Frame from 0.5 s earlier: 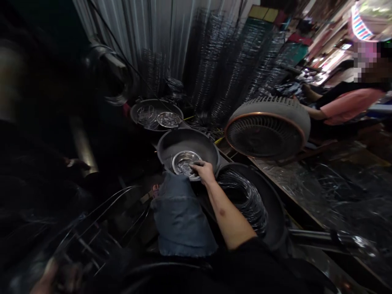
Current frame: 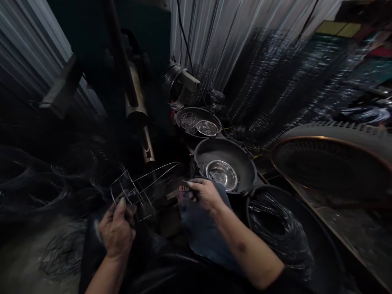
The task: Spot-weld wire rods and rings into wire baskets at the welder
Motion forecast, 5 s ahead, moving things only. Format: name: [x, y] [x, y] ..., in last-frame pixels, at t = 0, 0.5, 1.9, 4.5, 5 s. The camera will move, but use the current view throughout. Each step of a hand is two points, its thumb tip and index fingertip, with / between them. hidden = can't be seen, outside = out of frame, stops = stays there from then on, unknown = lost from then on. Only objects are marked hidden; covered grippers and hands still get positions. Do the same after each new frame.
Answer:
wire basket with loop handle: [136, 194] [129, 189] [120, 173] hidden hidden
small metal clip: [184, 183] [157, 176] [150, 157] hidden hidden
left hand: [125, 197]/[128, 205] [119, 199]/[118, 195] [110, 173]/[111, 172] unknown
right hand: [189, 182]/[189, 185] [157, 177]/[160, 180] [153, 156]/[156, 158] [216, 174]/[218, 175] unknown

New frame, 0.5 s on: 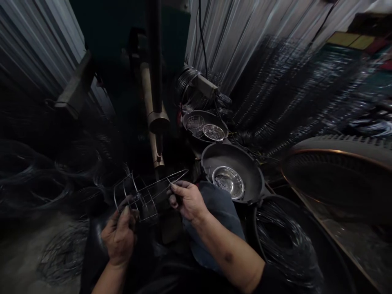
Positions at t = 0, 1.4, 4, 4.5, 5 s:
wire basket with loop handle: [140, 196] [131, 178] hidden hidden hidden
small metal clip: [170, 183] [163, 163] hidden hidden hidden
left hand: [129, 206]/[126, 200] [121, 178]/[122, 175] unknown
right hand: [171, 184]/[173, 187] [167, 162]/[169, 164] [223, 181]/[225, 181] unknown

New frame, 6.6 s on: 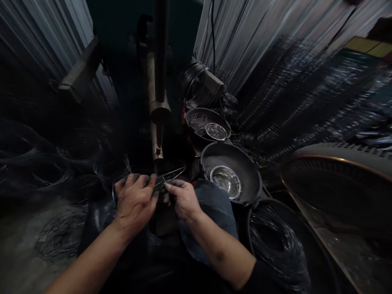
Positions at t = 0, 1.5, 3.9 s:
wire basket with loop handle: [144, 189] [134, 169] hidden
small metal clip: [164, 184] [157, 155] hidden
left hand: [155, 189]/[156, 176] [152, 158]/[151, 157] outside
right hand: [165, 185]/[165, 186] [159, 158]/[160, 158] [157, 232]/[155, 226]

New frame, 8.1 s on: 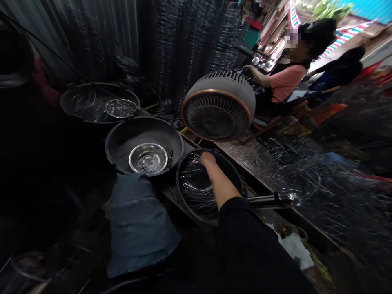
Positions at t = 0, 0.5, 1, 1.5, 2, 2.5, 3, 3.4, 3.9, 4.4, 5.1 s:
U-shaped wire rod: hidden [197, 174] [151, 156] outside outside outside outside outside outside outside outside
right hand: [201, 160]/[200, 158] [198, 165]/[203, 169] [147, 151]/[165, 147] outside/[10, 176] outside outside outside outside outside outside outside

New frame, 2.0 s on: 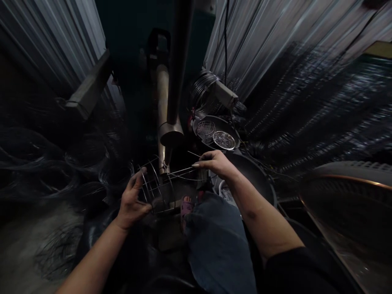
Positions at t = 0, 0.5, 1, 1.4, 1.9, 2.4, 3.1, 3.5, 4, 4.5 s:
round wire basket frame: [152, 188] [149, 183] [153, 180] [154, 179] [155, 180] [154, 179] [152, 175] [155, 174] stops
U-shaped wire rod: [189, 166] [187, 161] [186, 157] [186, 156] [186, 157] [187, 160] [180, 158] [180, 156] [183, 154] [186, 154]
left hand: [158, 197]/[144, 168] [158, 192]/[143, 163] [158, 189]/[143, 160] [158, 189]/[145, 160] [159, 189]/[145, 160] [160, 189]/[142, 160] [156, 185]/[141, 156] [158, 182]/[143, 154] stops
right hand: [193, 165]/[199, 166] [191, 160]/[197, 161] [189, 157]/[195, 157] [190, 156]/[196, 156] [190, 157]/[195, 158] [193, 170]/[193, 168] [180, 165]/[182, 164] [180, 162]/[182, 161] [185, 159]/[187, 157] [194, 155]/[196, 155]

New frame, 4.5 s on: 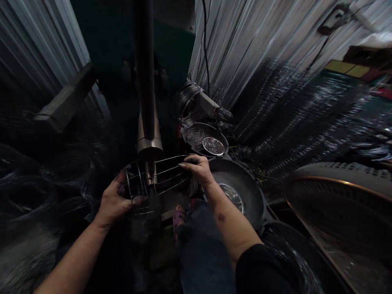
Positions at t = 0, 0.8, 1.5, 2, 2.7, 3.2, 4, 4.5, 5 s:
round wire basket frame: [140, 186] [135, 211] [137, 265] [132, 228] [135, 211] [135, 203] [138, 191] [140, 190] [133, 190]
U-shaped wire rod: [173, 163] [173, 182] [165, 235] [167, 201] [173, 184] [173, 177] [173, 166] [175, 166] [172, 164]
left hand: [145, 194]/[129, 167] [142, 221]/[122, 188] [133, 288]/[135, 247] [140, 241]/[117, 210] [144, 227]/[122, 200] [142, 215]/[126, 191] [144, 202]/[129, 176] [150, 203]/[130, 177] [148, 204]/[128, 182]
right hand: [180, 164]/[182, 164] [177, 201]/[179, 198] [148, 224]/[145, 233] [159, 217]/[164, 211] [163, 182]/[167, 183] [160, 178]/[164, 180] [160, 164]/[163, 171] [162, 166]/[164, 172] [161, 170]/[166, 173]

